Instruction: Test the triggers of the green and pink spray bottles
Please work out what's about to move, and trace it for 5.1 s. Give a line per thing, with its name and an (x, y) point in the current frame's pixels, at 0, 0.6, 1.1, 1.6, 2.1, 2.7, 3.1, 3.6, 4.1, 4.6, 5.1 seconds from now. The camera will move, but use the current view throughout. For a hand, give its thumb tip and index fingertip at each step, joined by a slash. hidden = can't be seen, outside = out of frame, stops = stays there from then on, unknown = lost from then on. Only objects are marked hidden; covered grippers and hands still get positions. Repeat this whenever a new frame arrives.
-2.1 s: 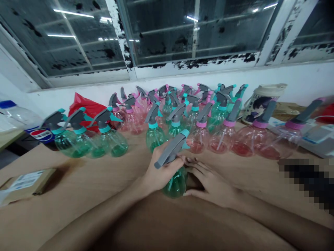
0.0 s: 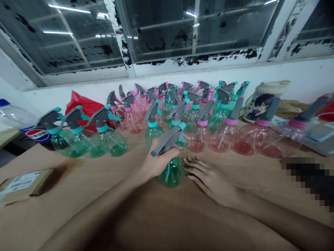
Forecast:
green spray bottle: (169, 161) (169, 160) (168, 159) (168, 159) (168, 160) (168, 160) (168, 160) (167, 161) (136, 165) (126, 144) (132, 138)
left hand: (179, 149)/(186, 139) (177, 150)/(181, 147) (177, 147)/(184, 135) (176, 148)/(183, 138) (176, 150)/(181, 143) (177, 150)/(185, 139) (179, 150)/(185, 135) (179, 160)/(174, 135) (138, 165)/(133, 155) (127, 141)/(124, 141) (133, 134)/(130, 134)
right hand: (193, 178)/(182, 171) (192, 179)/(182, 171) (192, 179)/(182, 171) (192, 179)/(183, 171) (192, 179)/(182, 171) (192, 179)/(182, 170) (193, 179)/(183, 170) (193, 179)/(183, 172) (193, 180)/(183, 171) (172, 157)/(170, 150) (148, 140)/(159, 125)

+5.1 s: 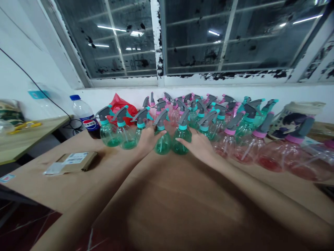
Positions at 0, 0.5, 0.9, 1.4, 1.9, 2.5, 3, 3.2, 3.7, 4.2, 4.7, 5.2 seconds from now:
green spray bottle: (182, 135) (182, 135) (184, 151) (215, 197) (223, 189) (224, 171) (222, 170) stops
left hand: (165, 131)/(162, 131) (164, 132)/(161, 127) (169, 160)/(164, 147) (247, 195)/(230, 158) (235, 175)/(240, 166) (237, 160)/(239, 162) (235, 161)/(239, 161) (235, 161)/(241, 159) (235, 161)/(238, 162) (236, 161)/(239, 160) (233, 161)/(236, 161) (235, 162)/(239, 159)
right hand: (178, 138)/(187, 127) (175, 140)/(186, 130) (179, 160)/(192, 148) (207, 219)/(220, 192) (237, 200)/(228, 179) (230, 184)/(225, 173) (232, 184)/(225, 172) (232, 185)/(225, 169) (233, 185)/(225, 171) stops

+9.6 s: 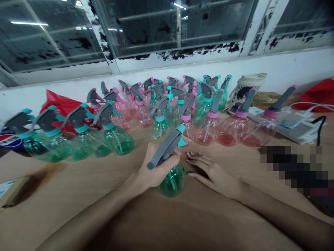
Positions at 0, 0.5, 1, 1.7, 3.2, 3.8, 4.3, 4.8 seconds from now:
green spray bottle: (169, 166) (169, 167) (172, 168) (134, 159) (138, 133) stops
green spray bottle: (160, 126) (160, 126) (160, 126) (160, 126) (162, 131) (163, 156) (171, 191) (172, 185)
left hand: (179, 154)/(182, 150) (176, 153)/(179, 155) (185, 163)/(182, 140) (141, 162)/(132, 152) (145, 133)/(132, 129) (157, 166)/(144, 140) (186, 178)/(189, 164) unknown
right hand: (193, 176)/(186, 162) (192, 176)/(186, 162) (193, 176)/(187, 162) (192, 177)/(186, 164) (154, 135)/(168, 124) (159, 164)/(169, 145) (173, 229)/(174, 175) (197, 177)/(192, 157)

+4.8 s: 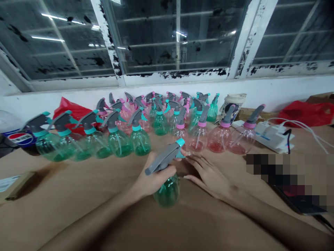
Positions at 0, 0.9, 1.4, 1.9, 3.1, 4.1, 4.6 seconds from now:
green spray bottle: (165, 179) (167, 169) stops

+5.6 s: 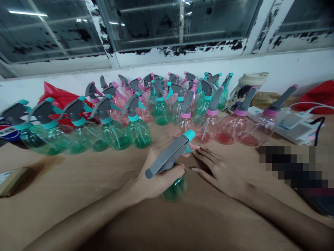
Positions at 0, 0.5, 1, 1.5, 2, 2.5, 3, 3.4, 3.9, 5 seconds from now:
green spray bottle: (172, 172) (171, 174) (171, 170) (172, 169) (171, 170) (170, 172) (171, 171) (168, 169) (164, 164) (160, 124)
left hand: (182, 165)/(191, 160) (182, 169)/(185, 171) (183, 160)/(186, 156) (183, 158)/(186, 157) (184, 160)/(186, 158) (184, 161)/(186, 161) (183, 158)/(185, 156) (181, 160)/(175, 132) (169, 160)/(164, 151) (164, 118)/(159, 110)

